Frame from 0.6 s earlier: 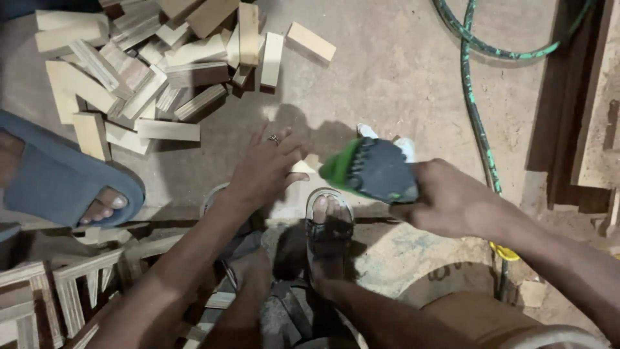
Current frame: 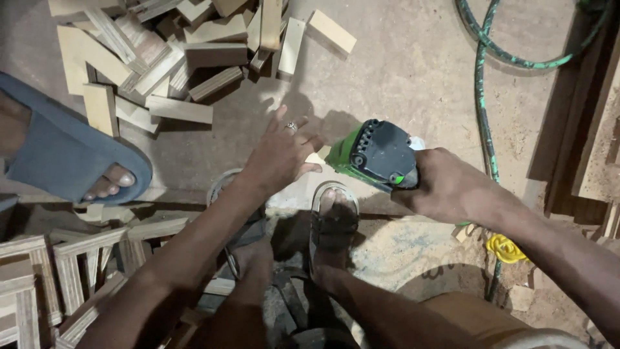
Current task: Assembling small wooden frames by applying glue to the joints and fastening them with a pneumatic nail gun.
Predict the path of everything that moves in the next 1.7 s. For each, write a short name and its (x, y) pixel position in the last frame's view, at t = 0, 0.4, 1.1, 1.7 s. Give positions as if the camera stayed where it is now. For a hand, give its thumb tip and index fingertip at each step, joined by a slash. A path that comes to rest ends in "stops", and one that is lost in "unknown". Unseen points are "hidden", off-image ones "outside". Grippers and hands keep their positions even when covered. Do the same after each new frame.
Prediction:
green and black pneumatic nail gun: (376, 155) (376, 151) (491, 137) (463, 170)
small partly assembled wooden frame: (311, 159) (313, 155) (311, 151) (264, 148)
left hand: (322, 168)/(322, 143) (322, 165)/(318, 146) (306, 152)/(330, 156) (264, 110)/(259, 113)
right hand: (394, 209)/(416, 208) (399, 205)/(415, 200) (476, 163)/(493, 148) (454, 188)/(491, 174)

